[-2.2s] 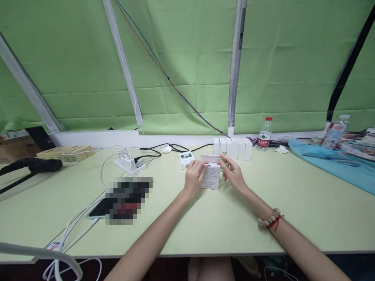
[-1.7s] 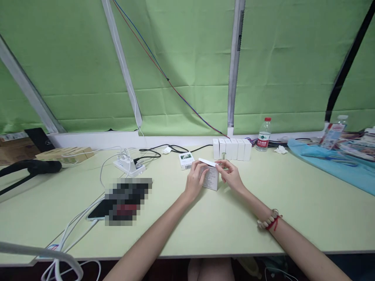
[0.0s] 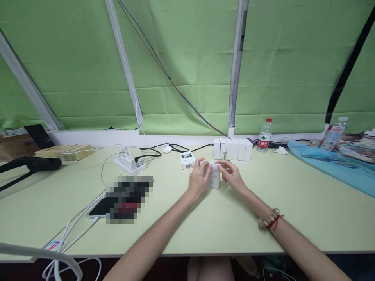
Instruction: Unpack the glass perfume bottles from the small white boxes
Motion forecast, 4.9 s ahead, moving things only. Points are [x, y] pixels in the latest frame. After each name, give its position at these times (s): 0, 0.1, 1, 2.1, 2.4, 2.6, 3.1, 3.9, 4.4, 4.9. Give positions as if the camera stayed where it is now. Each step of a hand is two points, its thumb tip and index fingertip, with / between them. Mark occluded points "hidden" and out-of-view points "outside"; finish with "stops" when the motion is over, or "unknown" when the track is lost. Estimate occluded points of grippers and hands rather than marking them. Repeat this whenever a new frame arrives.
small white perfume box: [213, 176] [212, 176] [213, 175] [215, 176] [215, 175] [216, 175] [214, 176] [218, 168] [214, 163] [215, 153]
left hand: [210, 167]/[210, 165] [209, 168]/[208, 162] [207, 166]/[209, 164] [212, 171]/[209, 167] [211, 170]/[208, 168] [212, 170]/[210, 169] [212, 172]/[211, 166] [218, 178]/[207, 157] [206, 172]/[205, 164] [206, 161]/[208, 162]
right hand: [219, 165]/[216, 165] [218, 166]/[214, 165] [220, 166]/[214, 161] [218, 167]/[213, 164] [218, 168]/[212, 164] [218, 168]/[212, 164] [219, 165]/[212, 163] [216, 172]/[216, 159] [217, 174]/[213, 168] [212, 182]/[207, 182]

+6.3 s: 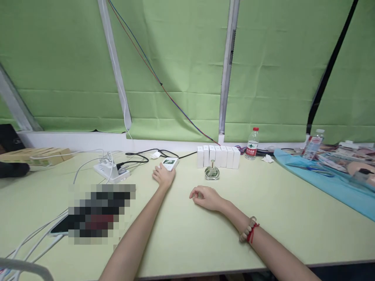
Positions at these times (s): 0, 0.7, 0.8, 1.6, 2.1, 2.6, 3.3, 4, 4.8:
small white perfume box with green picture: [170, 164] [183, 177] [185, 181] [183, 181] [184, 181] [178, 179] [169, 173] stops
left hand: [173, 169]/[162, 163] [173, 169]/[183, 172] [175, 170]/[185, 173] [174, 170]/[184, 175] [175, 170]/[186, 174] [171, 169]/[181, 173] [160, 167]/[166, 170] [183, 177]/[184, 166] [195, 186]/[196, 170]
right hand: [197, 199]/[191, 199] [206, 176]/[205, 168] [208, 175]/[205, 168] [204, 177]/[203, 173] [210, 175]/[204, 169] [211, 172]/[209, 170] [215, 170]/[214, 169] [211, 172]/[211, 172] [199, 183]/[212, 165]

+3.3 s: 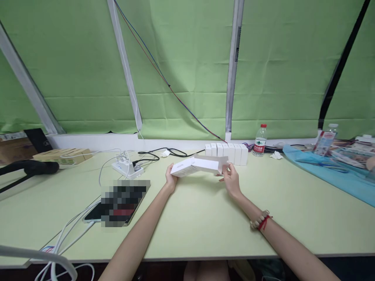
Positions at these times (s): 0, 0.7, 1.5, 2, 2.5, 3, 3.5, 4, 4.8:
white cardboard box insert: [208, 165] [207, 174] [211, 172] [210, 175] [211, 175] [211, 173] [208, 170] stops
left hand: [172, 163]/[177, 166] [194, 172]/[194, 162] [205, 180]/[205, 165] [207, 183]/[206, 169] [205, 183]/[207, 172] [196, 178]/[203, 167] [194, 176]/[199, 164] [194, 176]/[198, 162] [201, 177]/[200, 164]
right hand: [223, 165]/[222, 164] [220, 167]/[220, 167] [209, 178]/[221, 160] [210, 177]/[219, 162] [210, 177]/[219, 164] [216, 170]/[218, 163] [215, 170]/[214, 171] [216, 170]/[213, 170] [210, 174]/[224, 159]

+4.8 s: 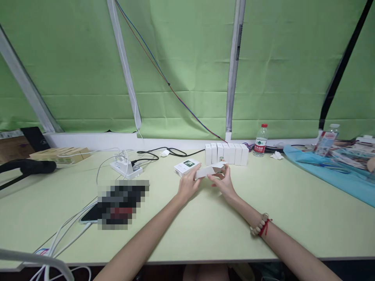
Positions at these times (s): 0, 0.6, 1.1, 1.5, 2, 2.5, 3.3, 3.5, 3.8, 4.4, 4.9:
small white perfume box with green picture: [186, 167] [186, 167] [190, 167] [192, 167] [194, 175] [197, 176] [196, 170] [197, 171] [198, 174] [202, 174] [201, 176]
white cardboard box insert: [209, 170] [213, 175] [213, 174] [211, 175] [216, 172] [215, 172] [216, 172] [218, 170] [220, 168] [222, 167] [219, 169]
left hand: [201, 177]/[200, 164] [208, 186]/[207, 167] [187, 174]/[178, 165] [189, 176]/[184, 168] [179, 164]/[183, 174] [188, 168]/[189, 163] [198, 174]/[193, 167] [199, 174]/[194, 168] [201, 176]/[196, 168] [202, 178]/[206, 169] [200, 180]/[205, 170]
right hand: [210, 175]/[224, 159] [212, 172]/[223, 165] [214, 170]/[226, 165] [212, 171]/[223, 164] [218, 167]/[225, 162] [217, 167]/[226, 162] [220, 166]/[222, 164] [222, 165]/[223, 163] [225, 164]/[224, 162] [225, 163]/[226, 159] [218, 170]/[227, 156]

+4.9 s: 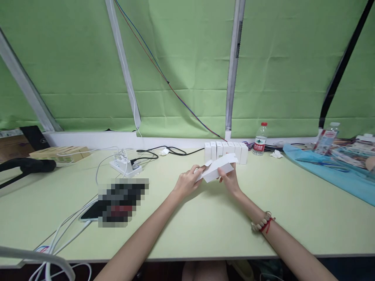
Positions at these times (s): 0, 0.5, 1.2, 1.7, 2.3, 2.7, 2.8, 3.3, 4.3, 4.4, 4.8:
white cardboard box insert: [218, 168] [220, 167] [220, 167] [220, 167] [219, 167] [223, 166] [225, 167] [223, 167] [209, 167] hidden hidden
left hand: [199, 178]/[204, 169] [201, 178]/[202, 171] [204, 180]/[206, 176] [205, 180]/[206, 176] [206, 180]/[205, 174] [206, 180]/[204, 174] [207, 180]/[204, 174] [209, 182]/[206, 175] [206, 179]/[202, 167] [203, 176]/[197, 164] [198, 171]/[201, 164]
right hand: [217, 169]/[226, 154] [222, 165]/[228, 155] [218, 165]/[230, 153] [218, 166]/[230, 153] [215, 168]/[230, 153] [226, 164]/[229, 154] [228, 164]/[228, 155] [224, 166]/[230, 154] [211, 174]/[212, 160] [210, 175]/[211, 160] [211, 174]/[210, 164]

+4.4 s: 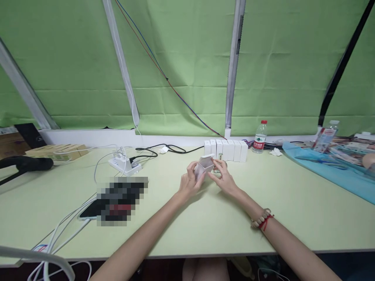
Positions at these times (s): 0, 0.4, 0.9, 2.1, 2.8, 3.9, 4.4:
small white perfume box with green picture: [203, 168] [204, 176] [204, 176] [193, 172] [201, 170] [210, 180] [211, 181]
left hand: [203, 174]/[197, 162] [198, 169]/[201, 162] [199, 170]/[196, 166] [190, 161]/[193, 164] [196, 166]/[197, 169] [206, 176]/[203, 165] [207, 176]/[208, 165]
right hand: [210, 173]/[211, 158] [210, 172]/[210, 162] [214, 169]/[216, 160] [222, 171]/[226, 154] [226, 163]/[231, 152] [218, 171]/[215, 160] [214, 169]/[210, 158]

